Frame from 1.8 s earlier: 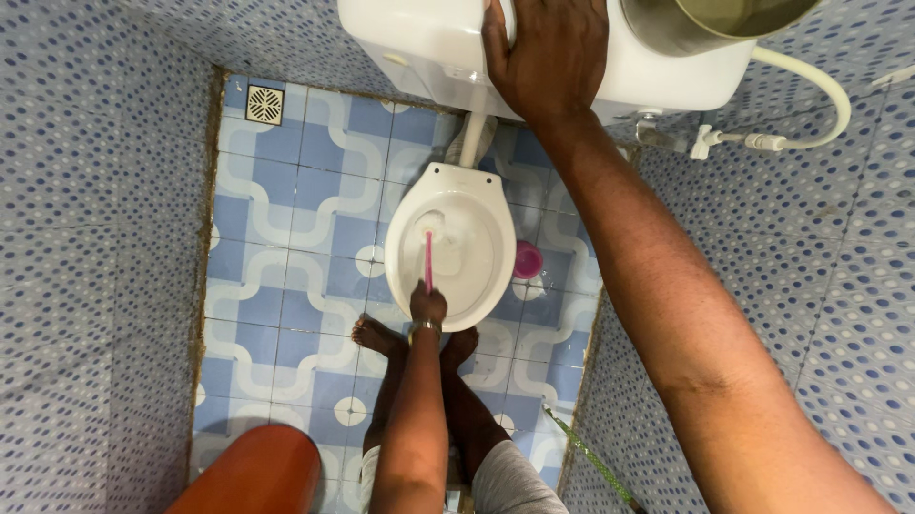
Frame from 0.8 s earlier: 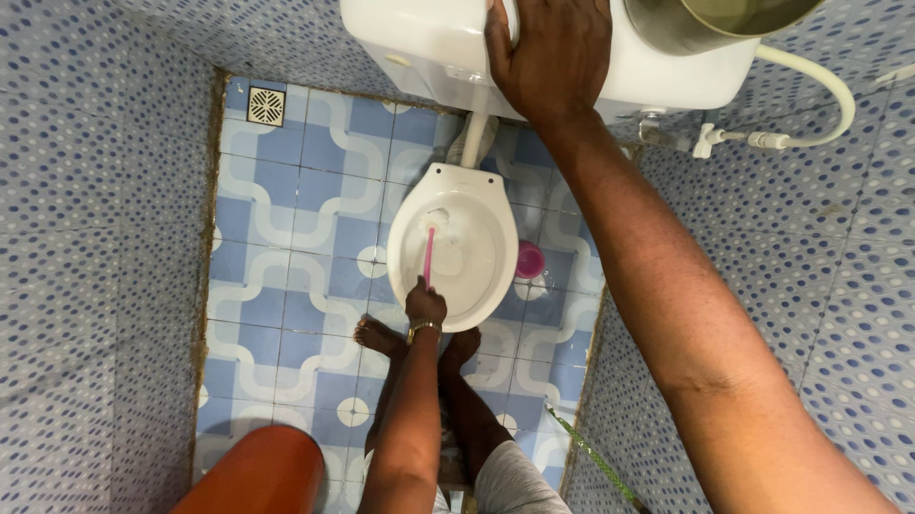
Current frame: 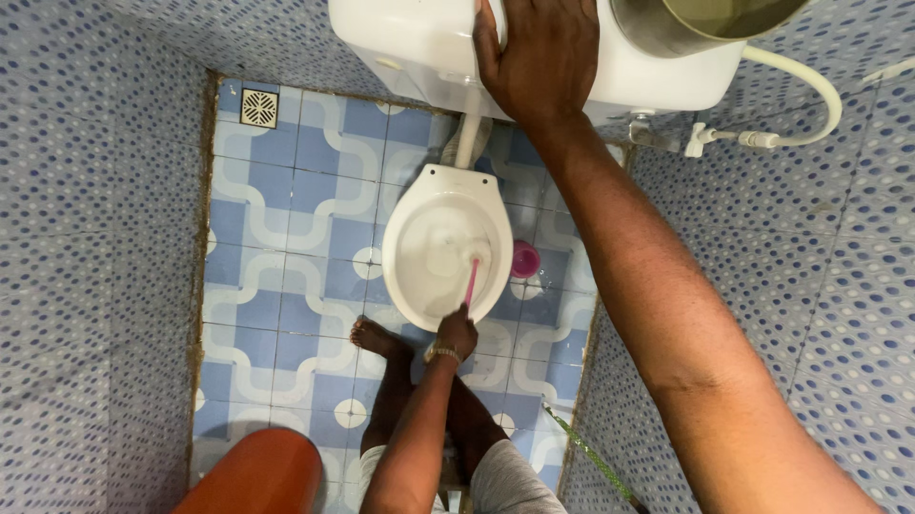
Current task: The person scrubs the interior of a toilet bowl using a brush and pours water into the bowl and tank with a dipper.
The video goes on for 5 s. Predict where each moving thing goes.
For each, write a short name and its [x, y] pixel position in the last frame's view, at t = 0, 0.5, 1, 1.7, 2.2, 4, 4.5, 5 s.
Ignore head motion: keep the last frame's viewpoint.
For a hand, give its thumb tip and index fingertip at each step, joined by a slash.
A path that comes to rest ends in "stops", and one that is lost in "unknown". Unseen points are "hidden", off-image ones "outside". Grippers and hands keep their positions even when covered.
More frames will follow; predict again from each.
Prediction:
pink toilet brush with white bristles: [473, 276] [428, 320] [411, 278] [417, 282] [419, 286] [410, 261] [432, 326] [475, 287]
left hand: [470, 320]/[464, 304] [425, 372]/[418, 352] [398, 315]/[372, 288] [406, 315]/[401, 309] [401, 320]/[398, 316] [399, 303]/[396, 290] [431, 374]/[423, 357] [474, 320]/[471, 317]
right hand: [484, 8]/outside [483, 10]/outside [486, 13]/outside [487, 16]/outside [486, 15]/[503, 5] [485, 14]/outside [486, 13]/outside unknown

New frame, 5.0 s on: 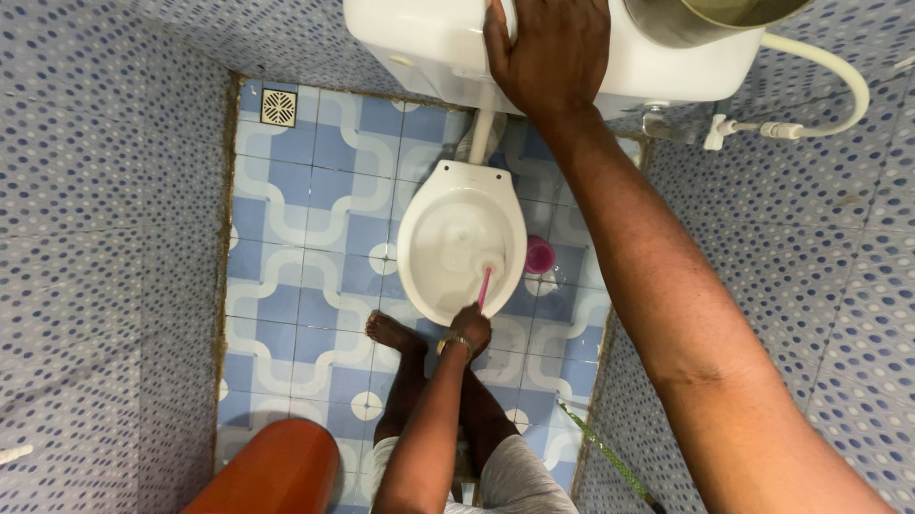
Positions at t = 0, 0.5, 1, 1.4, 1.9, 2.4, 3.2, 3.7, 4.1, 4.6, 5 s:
pink toilet brush with white bristles: [485, 283] [470, 234] [438, 245] [441, 239] [470, 228] [485, 283] [461, 283] [476, 253] [476, 292] [476, 258] [477, 296]
left hand: [484, 316]/[481, 313] [470, 262]/[473, 264] [448, 279]/[444, 282] [450, 271]/[446, 274] [476, 258]/[475, 262] [481, 329]/[474, 312] [461, 323]/[456, 313] [481, 296]/[471, 284] [470, 347]/[464, 323] [484, 318]/[464, 287] [466, 356]/[461, 330]

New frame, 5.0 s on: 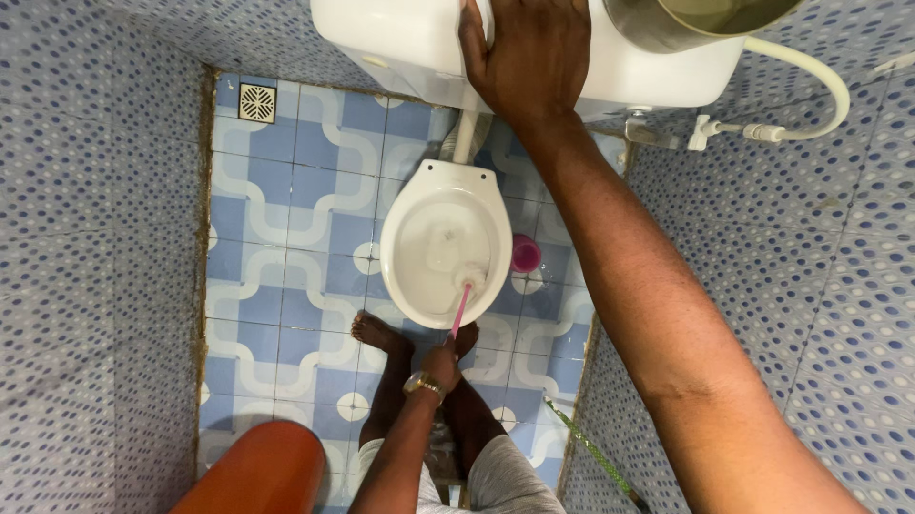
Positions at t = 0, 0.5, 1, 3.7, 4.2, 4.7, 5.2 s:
pink toilet brush with white bristles: [465, 300] [477, 275] [457, 230] [450, 280] [449, 300] [456, 271] [458, 285]
left hand: [454, 362]/[449, 335] [475, 330]/[467, 303] [465, 269]/[453, 254] [468, 325]/[447, 309] [458, 350]/[451, 323] [466, 310]/[456, 297] [476, 325]/[457, 313]
right hand: [471, 5]/outside [474, 8]/outside [475, 9]/outside [477, 12]/[501, 45] stops

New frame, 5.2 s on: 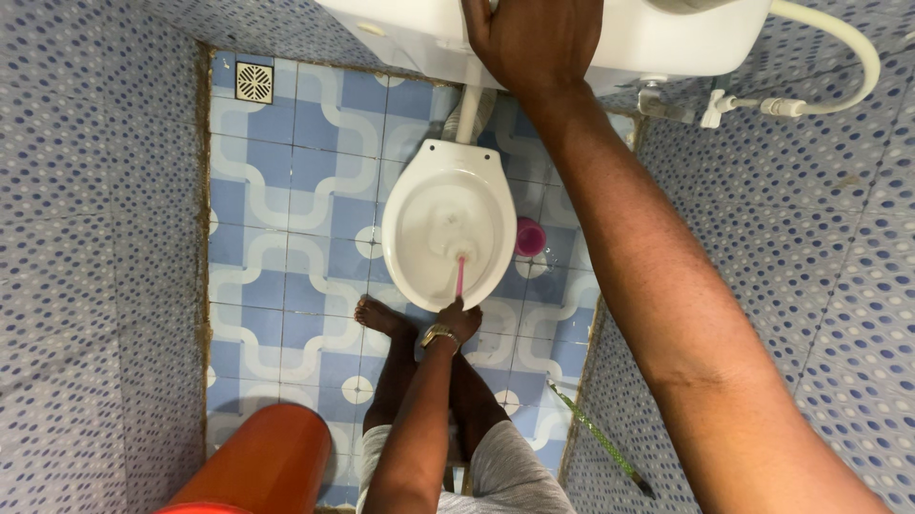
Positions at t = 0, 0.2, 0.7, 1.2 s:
pink toilet brush with white bristles: [460, 270] [461, 272] [474, 256] [452, 300]
left hand: [478, 309]/[460, 298] [477, 310]/[459, 297] [475, 303]/[469, 284] [441, 354]/[442, 327]

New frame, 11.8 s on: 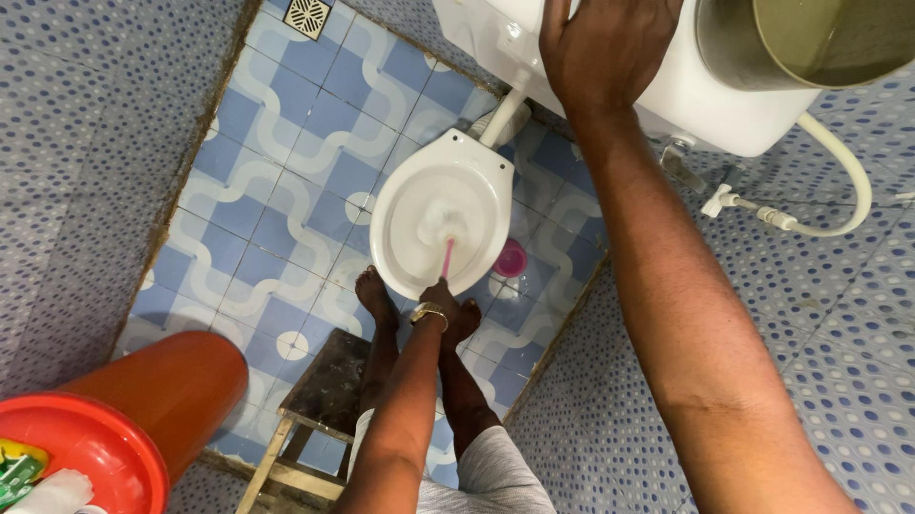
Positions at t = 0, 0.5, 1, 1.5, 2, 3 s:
pink toilet brush with white bristles: [448, 251] [464, 251] [421, 280] [459, 276] [405, 282] [407, 288]
left hand: [455, 301]/[440, 283] [455, 301]/[449, 281] [423, 336]/[412, 311] [458, 324]/[450, 306] [398, 326]/[392, 314] [401, 327]/[393, 315]

